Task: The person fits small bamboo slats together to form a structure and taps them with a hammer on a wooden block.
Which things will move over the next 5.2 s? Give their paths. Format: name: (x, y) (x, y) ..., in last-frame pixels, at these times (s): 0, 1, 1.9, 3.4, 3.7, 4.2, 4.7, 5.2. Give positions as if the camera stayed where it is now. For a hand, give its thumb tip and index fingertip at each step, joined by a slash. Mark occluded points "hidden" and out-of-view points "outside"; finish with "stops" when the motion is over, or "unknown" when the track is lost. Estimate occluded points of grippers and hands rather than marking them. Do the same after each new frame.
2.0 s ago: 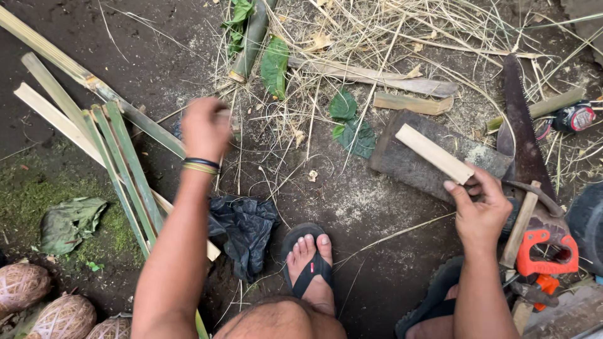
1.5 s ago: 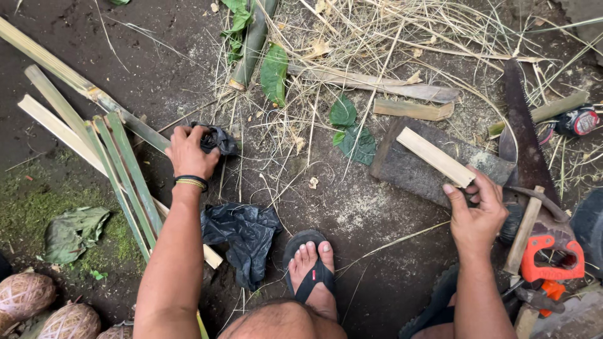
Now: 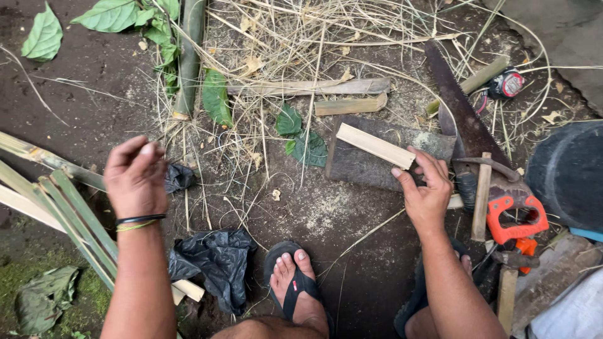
pale bamboo slat with small end piece: (375, 146) (376, 145) (373, 145) (372, 157) (377, 160) (377, 160) stops
left hand: (148, 152)/(141, 144) (406, 163)/(407, 161) (396, 164)/(404, 160) (383, 178)/(396, 141) (380, 175)/(400, 150) (379, 173)/(409, 158) stops
right hand: (393, 171)/(409, 149) (399, 170)/(414, 146) (396, 168)/(411, 145) (389, 173)/(402, 152) (388, 173)/(404, 149) (401, 179)/(408, 165) (417, 182)/(423, 173) (466, 203)/(490, 195)

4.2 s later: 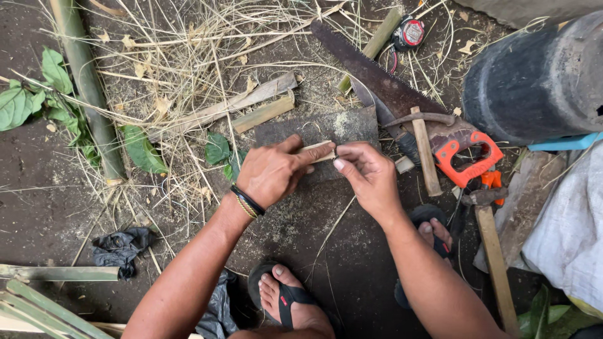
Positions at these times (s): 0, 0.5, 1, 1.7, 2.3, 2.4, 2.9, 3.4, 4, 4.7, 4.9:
pale bamboo slat with small end piece: (306, 155) (305, 153) (307, 155) (304, 155) (301, 155) (301, 154) (303, 154) (316, 164) stops
curved-head hammer with wooden handle: (424, 146) (424, 146) (424, 142) (366, 186) (362, 183) (363, 180) (388, 184) (394, 161) (382, 181) (394, 196) (364, 186)
left hand: (310, 167)/(331, 143) (306, 165)/(331, 144) (309, 168)/(332, 146) (298, 167)/(326, 146) (303, 167)/(323, 147) (294, 165)/(324, 148) (300, 167)/(323, 147) (319, 173)/(343, 139) (329, 157)/(333, 160) (327, 158)/(329, 162) (328, 158)/(326, 163)
right hand: (338, 163)/(338, 148) (354, 160)/(356, 150) (415, 159)/(434, 144) (368, 211)/(378, 193) (365, 208)/(361, 188) (368, 207)/(365, 185) (383, 206)/(400, 187) (384, 189)/(394, 163) (376, 205)/(390, 179) (391, 210)/(408, 202) (370, 212)/(367, 192)

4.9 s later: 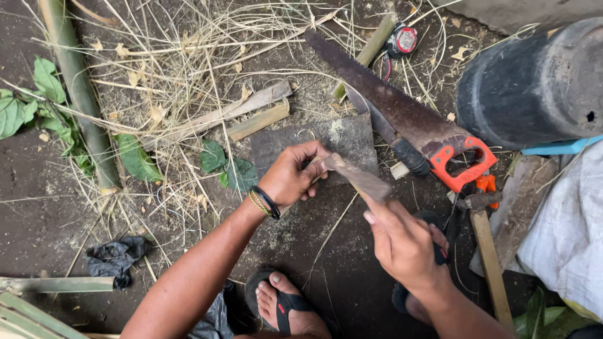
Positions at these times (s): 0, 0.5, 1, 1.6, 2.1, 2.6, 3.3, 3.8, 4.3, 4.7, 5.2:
pale bamboo slat with small end piece: (318, 164) (317, 163) (303, 162) (307, 158) (311, 156) (310, 155) (316, 156) (315, 150) (313, 154) (314, 152) (311, 185)
curved-head hammer with wooden handle: (366, 190) (390, 194) (388, 188) (378, 186) (373, 187) (370, 196) (397, 191) (419, 213) (356, 171) (361, 176) (433, 131)
left hand: (329, 162)/(327, 167) (326, 162)/(333, 157) (312, 162)/(309, 167) (314, 158)/(308, 169) (311, 153)/(318, 154) (314, 155)/(315, 162) (315, 154)/(316, 159) (316, 152)/(317, 153) (316, 154)/(315, 157) (313, 151)/(314, 158) (299, 193)/(310, 196)
right hand: (372, 216)/(369, 195) (388, 215)/(405, 198) (385, 213)/(399, 190) (377, 212)/(390, 188) (372, 210)/(386, 190) (366, 212)/(365, 202) (395, 209)/(411, 195) (402, 217)/(432, 220) (364, 204)/(366, 177) (362, 201)/(367, 181) (431, 153)/(441, 130)

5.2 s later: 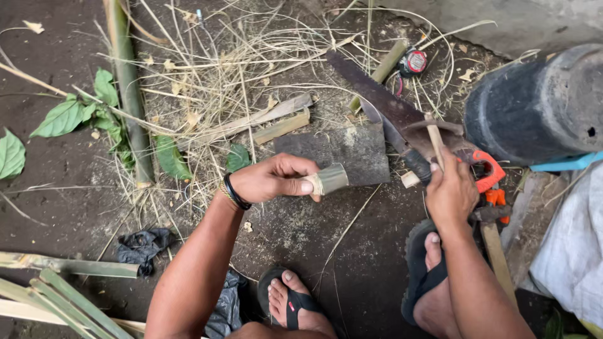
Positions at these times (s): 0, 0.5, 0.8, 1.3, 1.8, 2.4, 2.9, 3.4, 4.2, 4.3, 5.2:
pale bamboo slat with small end piece: (322, 181) (321, 225) (312, 252) (349, 235) (319, 181) (334, 160) (326, 172) (317, 206) (320, 217) (324, 219) (310, 198)
short bamboo slat: (281, 127) (281, 127) (281, 127) (281, 127) (281, 127) (269, 123) (279, 137) (320, 172) (340, 216) (342, 218) (323, 189)
curved-head hammer with wooden handle: (437, 147) (420, 160) stops
left hand: (311, 187)/(320, 191) (312, 229)/(321, 234) (303, 259)/(320, 254) (329, 287)/(340, 252) (251, 172)/(257, 161) (239, 143)/(241, 135) (235, 160)/(243, 161) (262, 188)/(280, 187) (306, 227)/(309, 215) (307, 228)/(311, 217) (306, 201)/(296, 178)
right hand: (435, 166)/(444, 146) (338, 250)/(328, 206) (333, 271)/(324, 229) (392, 217)/(385, 194) (353, 200)/(346, 179) (363, 178)/(364, 156) (360, 186)/(358, 161) (352, 208)/(349, 184) (350, 224)/(333, 193) (349, 236)/(334, 211) (340, 235)/(339, 220)

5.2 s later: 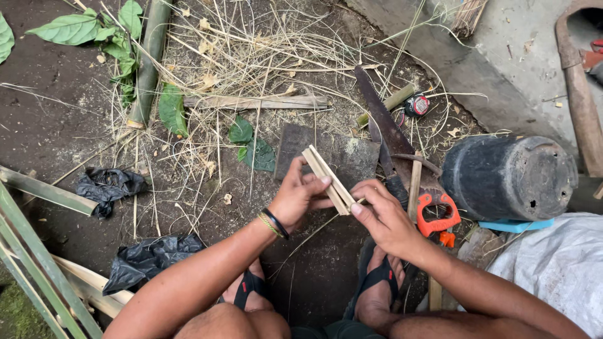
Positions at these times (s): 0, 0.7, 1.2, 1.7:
pale bamboo slat with small end piece: (332, 176) (330, 184) (332, 186) (315, 188)
short bamboo slat: (325, 183) (328, 187) (331, 184) (312, 187)
left hand: (328, 177)/(318, 159) (321, 178)/(328, 143) (317, 177)/(319, 165) (310, 189)/(310, 179)
right hand: (351, 211)/(352, 199) (346, 236)/(353, 222) (357, 220)/(355, 212) (329, 219)/(322, 170)

